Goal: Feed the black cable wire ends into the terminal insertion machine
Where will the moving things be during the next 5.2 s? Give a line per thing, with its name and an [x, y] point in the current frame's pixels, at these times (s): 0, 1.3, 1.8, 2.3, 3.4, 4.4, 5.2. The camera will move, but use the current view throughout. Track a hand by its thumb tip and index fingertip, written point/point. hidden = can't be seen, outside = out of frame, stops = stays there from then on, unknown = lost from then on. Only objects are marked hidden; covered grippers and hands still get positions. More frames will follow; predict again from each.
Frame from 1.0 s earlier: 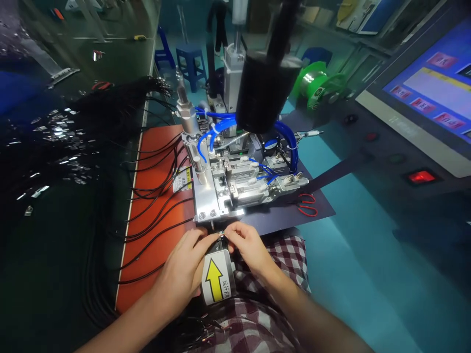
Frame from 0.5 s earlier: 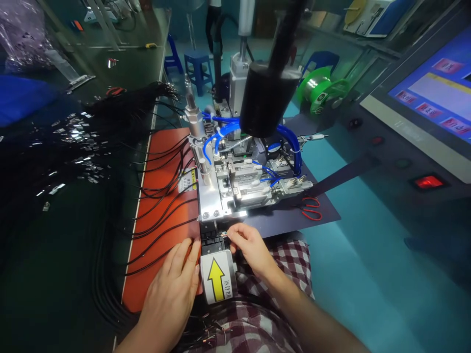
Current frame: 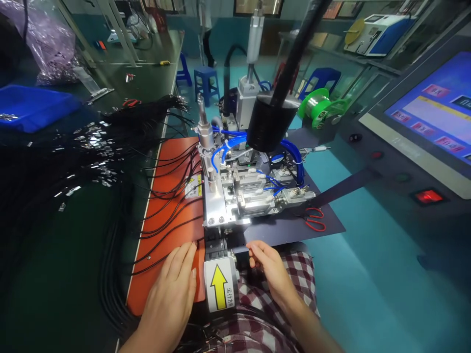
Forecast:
black cable with stripped wire ends: hidden hidden hidden hidden [124, 311] [144, 285] [147, 285]
left hand: [191, 268]/[196, 242] [149, 330]/[173, 323] [129, 336]/[159, 323] unknown
right hand: [250, 241]/[246, 248] [259, 256]/[255, 264] [245, 269]/[245, 278] [237, 277]/[240, 290] [219, 267]/[219, 268] [241, 248]/[237, 254] [232, 253]/[233, 258]

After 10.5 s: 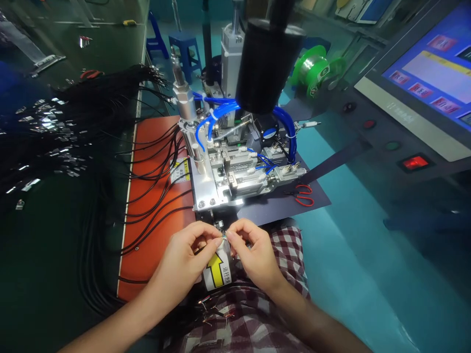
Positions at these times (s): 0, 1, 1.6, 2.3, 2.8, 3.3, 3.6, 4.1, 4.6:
black cable with stripped wire ends: [138, 281] [142, 263] stops
left hand: [221, 240]/[220, 242] [201, 237]/[217, 224] [203, 237]/[217, 223] [203, 237]/[217, 224] [203, 237]/[217, 224] [200, 234]/[217, 225] [201, 235]/[214, 227] stops
right hand: [228, 230]/[231, 239] [223, 218]/[227, 226] [224, 219]/[228, 226] [225, 219]/[227, 227] [226, 219]/[227, 226] [227, 218]/[229, 227] [224, 228]/[225, 235] [226, 214]/[226, 222] [224, 217]/[227, 226]

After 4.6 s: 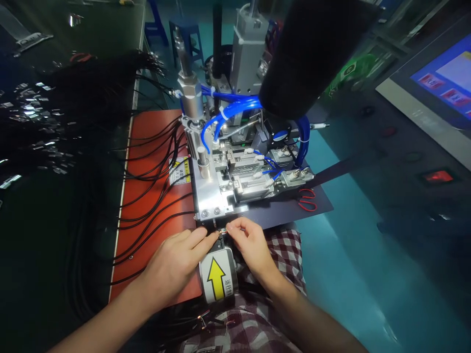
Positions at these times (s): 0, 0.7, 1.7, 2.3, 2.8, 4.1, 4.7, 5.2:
black cable with stripped wire ends: [134, 275] [134, 273] [136, 283] [131, 276] [152, 229] stops
black cable with stripped wire ends: hidden hidden hidden hidden hidden [134, 283] [145, 279] [136, 284]
left hand: [205, 247]/[219, 235] [207, 246]/[218, 235] [205, 248]/[220, 236] [185, 276]/[187, 243] [183, 251]/[183, 223] [217, 292]/[232, 282] [233, 281]/[236, 292] [236, 263]/[237, 268]
right hand: [228, 225]/[230, 234] [227, 224]/[229, 233] [226, 224]/[228, 235] [226, 224]/[228, 234] [251, 229]/[247, 236] [232, 281]/[234, 272] [239, 304]/[236, 266] [242, 258]/[240, 251]

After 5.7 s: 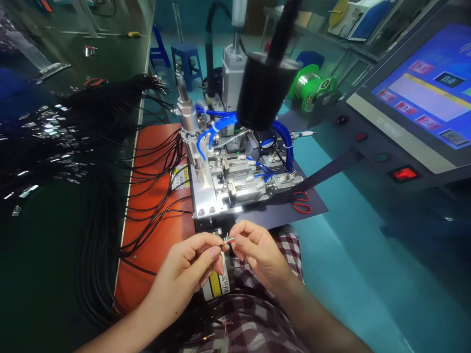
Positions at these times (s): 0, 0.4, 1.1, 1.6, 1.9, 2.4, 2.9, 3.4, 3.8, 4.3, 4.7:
black cable with stripped wire ends: [141, 269] [141, 272] [139, 274] [139, 275] [139, 279] [141, 277] [141, 276] [141, 276] [141, 276] [141, 278] [142, 268]
left hand: [224, 246]/[229, 252] [226, 247]/[228, 244] [227, 246]/[224, 249] [228, 251]/[226, 258] [231, 254]/[228, 263] [227, 250]/[224, 259] [225, 249]/[223, 260] [226, 250]/[224, 259] [225, 249]/[223, 260] [223, 250]/[222, 262] [213, 244]/[218, 243]
right hand: [232, 238]/[233, 242] [223, 252]/[228, 256] [229, 248]/[231, 250] [230, 245]/[232, 253] [230, 244]/[232, 254] [225, 251]/[228, 253] [227, 250]/[229, 253] [226, 249]/[230, 252] [228, 249]/[230, 253] [225, 245]/[228, 251] [230, 232]/[233, 241]

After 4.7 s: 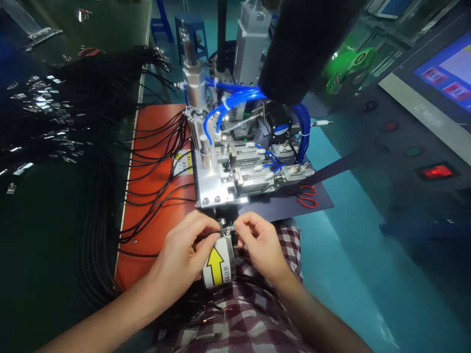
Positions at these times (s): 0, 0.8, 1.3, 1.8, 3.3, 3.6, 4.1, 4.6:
black cable with stripped wire ends: [141, 256] [144, 246] [144, 247] [144, 247] [144, 245] stops
left hand: [216, 234]/[221, 233] [207, 234]/[221, 223] [208, 234]/[222, 221] [206, 234]/[222, 221] [207, 231]/[220, 224] stops
right hand: [234, 222]/[237, 232] [228, 216]/[230, 224] stops

